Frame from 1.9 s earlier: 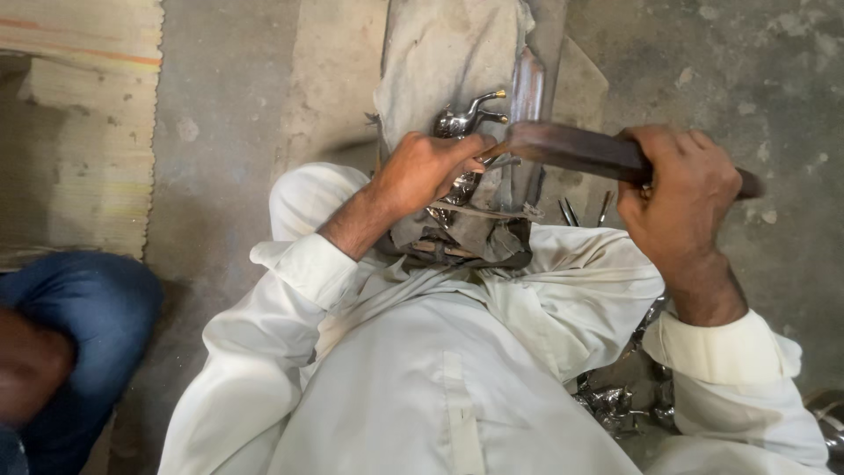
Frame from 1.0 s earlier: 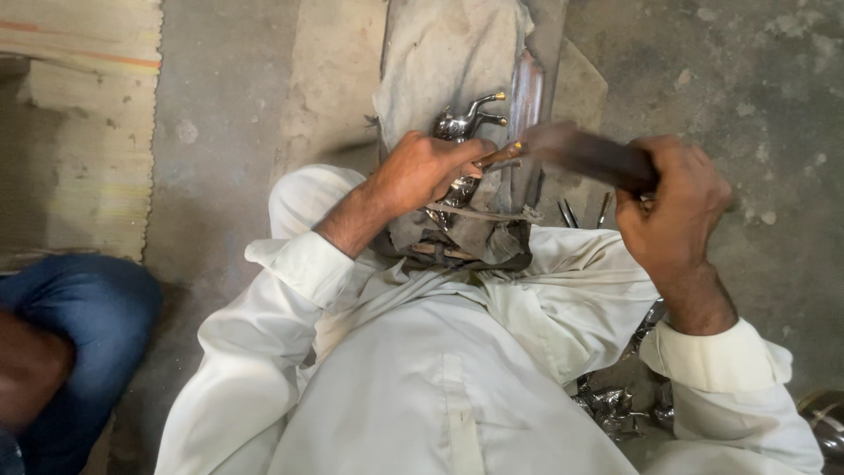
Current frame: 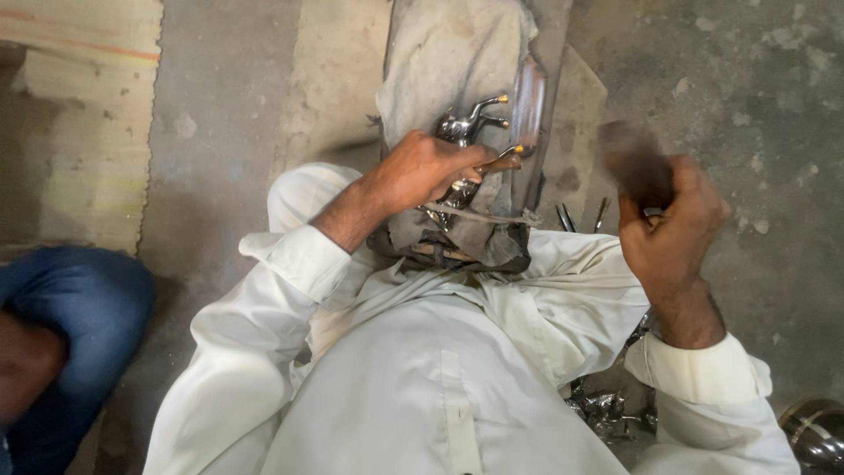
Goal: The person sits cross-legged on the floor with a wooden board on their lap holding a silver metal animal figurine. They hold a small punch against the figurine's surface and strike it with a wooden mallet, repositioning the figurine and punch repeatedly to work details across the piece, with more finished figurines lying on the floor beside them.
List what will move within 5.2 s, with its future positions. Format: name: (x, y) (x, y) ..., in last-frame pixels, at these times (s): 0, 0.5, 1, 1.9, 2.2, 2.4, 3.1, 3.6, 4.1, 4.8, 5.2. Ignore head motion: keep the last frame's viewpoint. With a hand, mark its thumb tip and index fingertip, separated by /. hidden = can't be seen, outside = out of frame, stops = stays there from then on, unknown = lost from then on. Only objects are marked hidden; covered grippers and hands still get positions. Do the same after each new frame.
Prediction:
dark wooden mallet stick: (644, 172) (624, 193) (595, 189) (549, 183) (576, 170) (601, 146) (627, 124) (635, 133) (635, 128) (615, 154) (621, 149)
small brown-handled punch: (491, 166) (493, 169) (451, 127) (469, 95) (503, 120) (506, 124) (508, 124) (507, 125) (506, 126) (506, 136) (503, 135)
left hand: (460, 174)/(491, 155) (468, 180)/(495, 163) (457, 147)/(451, 121) (470, 140)/(468, 107) (489, 152)/(503, 113) (491, 152)/(506, 115) (490, 156)/(501, 120) (485, 157)/(501, 122) (482, 155)/(505, 119) (485, 166)/(499, 135) (482, 166)/(498, 135)
right hand: (627, 188)/(647, 175) (632, 204)/(632, 186) (572, 216)/(585, 199) (522, 214)/(530, 201) (549, 199)/(558, 182) (571, 171)/(592, 163) (613, 151)/(632, 130) (617, 152)/(639, 138) (611, 156)/(628, 142) (615, 175)/(623, 155) (614, 166)/(630, 148)

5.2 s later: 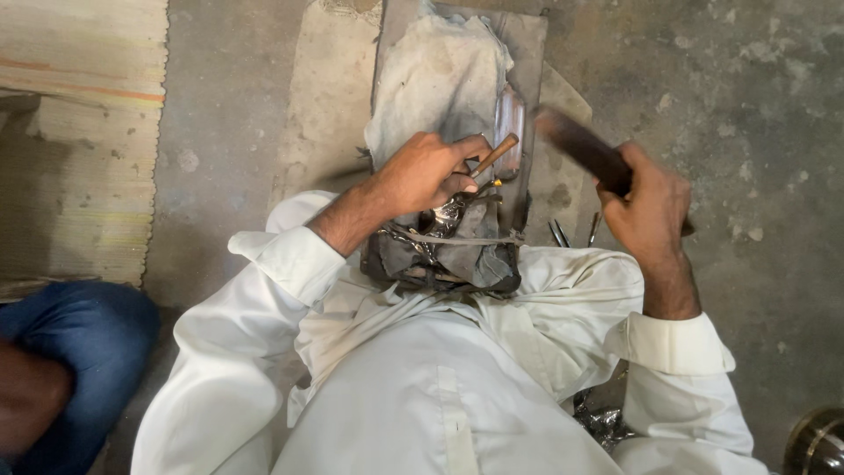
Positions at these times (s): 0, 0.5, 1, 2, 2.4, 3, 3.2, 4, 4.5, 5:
dark wooden mallet stick: (607, 166) (609, 173) (488, 326) hidden hidden hidden hidden hidden hidden hidden
small brown-handled punch: (491, 158) (446, 124) (386, 228) (427, 227) (415, 217) hidden hidden hidden hidden hidden
silver deer figurine with gold hooves: (447, 202) (447, 202) (447, 202) (443, 189) stops
thin grey strap: (455, 240) (455, 240) (455, 240) (465, 238) (455, 238) (436, 233) stops
left hand: (473, 188)/(486, 159) (451, 162)/(447, 137) (392, 254)/(382, 226) (443, 244)/(437, 222) (432, 231)/(429, 211) (419, 179)/(406, 145) (408, 184)/(391, 170) (407, 172)/(402, 172) (390, 200)/(393, 182) (387, 159)/(387, 148)
right hand: (602, 183)/(616, 165) (586, 211)/(599, 199) (513, 276)/(527, 256) (476, 245)/(490, 235) (478, 227)/(485, 223) (479, 214)/(485, 216) (480, 213)/(488, 216) (475, 210)/(487, 214) (483, 218)/(490, 224) (485, 219)/(494, 226)

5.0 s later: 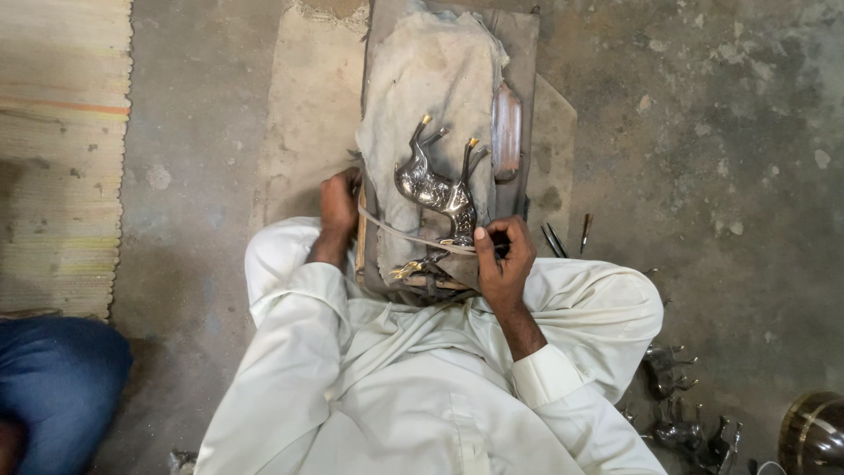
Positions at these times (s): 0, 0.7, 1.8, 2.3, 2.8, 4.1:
small brown-handled punch: hidden hidden (334, 199) (420, 269) (384, 221) (470, 177)
silver deer figurine with gold hooves: (438, 193) (438, 193) (433, 194) (432, 189) (423, 182) (423, 182)
thin grey strap: (430, 244) (433, 245) (437, 246) (435, 235) (449, 235) (463, 243)
left hand: (374, 168)/(373, 157) (376, 163)/(378, 160) (352, 207)/(354, 199) (412, 280)/(430, 267) (385, 248)/(388, 219) (473, 197)/(462, 177)
right hand: (479, 226)/(488, 232) (457, 247)/(486, 235) (514, 233)/(521, 221) (472, 238)/(484, 215) (511, 208)/(516, 190) (549, 211)/(553, 190)

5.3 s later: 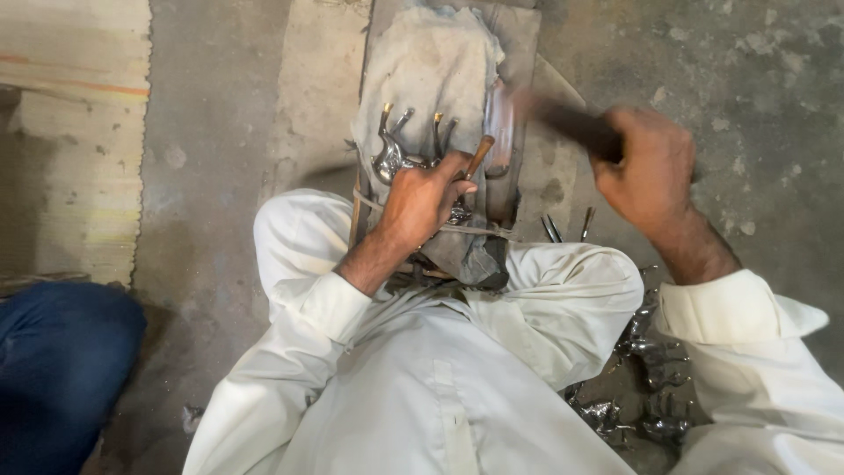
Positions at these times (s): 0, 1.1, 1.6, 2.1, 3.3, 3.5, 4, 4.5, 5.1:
dark wooden mallet stick: (596, 135) (624, 123) (600, 166) (605, 179) (597, 205) (598, 205) (620, 201) (600, 218) (653, 221)
small brown-handled punch: (475, 162) (482, 172) (481, 176) (480, 182) (486, 184) (488, 184) (493, 189) stops
left hand: (475, 183)/(465, 163) (476, 194)/(472, 175) (475, 195)/(473, 177) (471, 198)/(473, 179) (473, 204)/(490, 174) (473, 205)/(487, 175) (475, 208)/(493, 179) (474, 208)/(490, 185) (472, 211)/(495, 186)
right hand: (589, 150)/(604, 139) (593, 162)/(608, 148) (602, 168)/(609, 164) (610, 190)/(616, 175) (597, 218)/(607, 189) (596, 215)/(607, 190) (596, 216)/(614, 199) (594, 221)/(616, 209) (605, 220)/(630, 212)

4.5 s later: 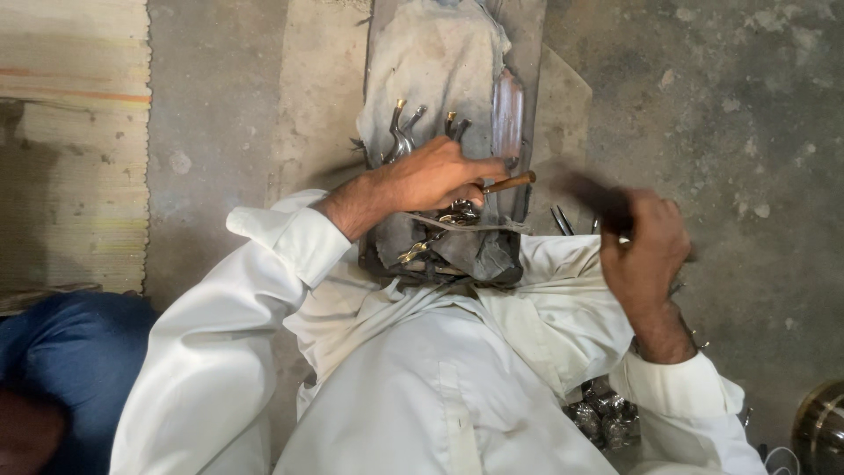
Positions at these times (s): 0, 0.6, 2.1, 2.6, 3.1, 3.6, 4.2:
dark wooden mallet stick: (612, 206) (667, 207) (616, 197) (614, 206) (660, 207) (601, 220) (657, 212)
right hand: (606, 210)/(628, 196) (617, 208)/(642, 199) (617, 209)/(629, 185) (603, 218)/(621, 195) (604, 222)/(620, 207) (601, 228)/(616, 209) (610, 213)/(632, 206)

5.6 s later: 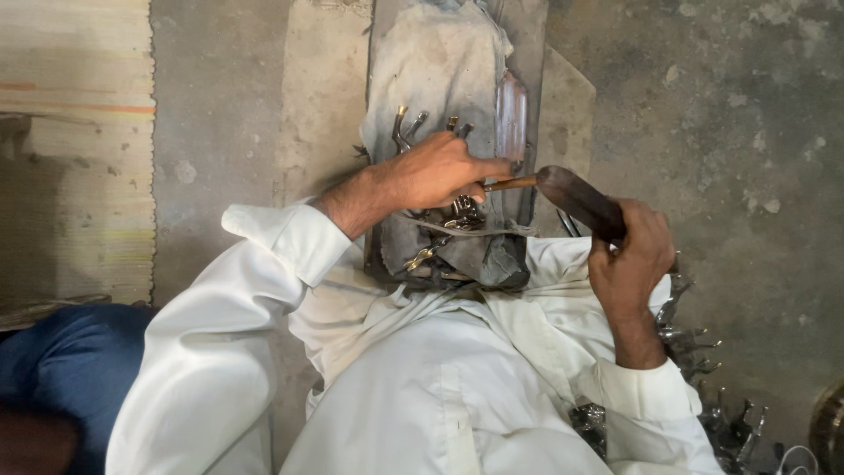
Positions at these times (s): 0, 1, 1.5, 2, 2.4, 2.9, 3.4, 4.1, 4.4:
dark wooden mallet stick: (596, 214) (573, 223) (612, 165) (607, 171) (617, 159) (619, 166) (631, 172) (582, 189) (568, 179)
small brown-handled punch: (506, 185) (473, 142) (483, 154) (483, 159) (485, 158) (485, 164) (486, 168) (443, 132) (477, 156)
left hand: (483, 194)/(502, 171) (472, 168)/(465, 138) (468, 173)/(479, 147) (455, 178)/(479, 150) (456, 180)/(477, 153) (464, 185)/(479, 160) (452, 186)/(481, 160) (456, 165)/(444, 138) (475, 182)/(471, 151)
right hand: (599, 218)/(619, 207) (548, 243)/(554, 223) (593, 176)/(611, 154) (611, 177)/(617, 161) (613, 178)/(624, 166) (613, 183)/(629, 174) (618, 187)/(628, 175) (562, 215)/(571, 200) (555, 201)/(570, 188)

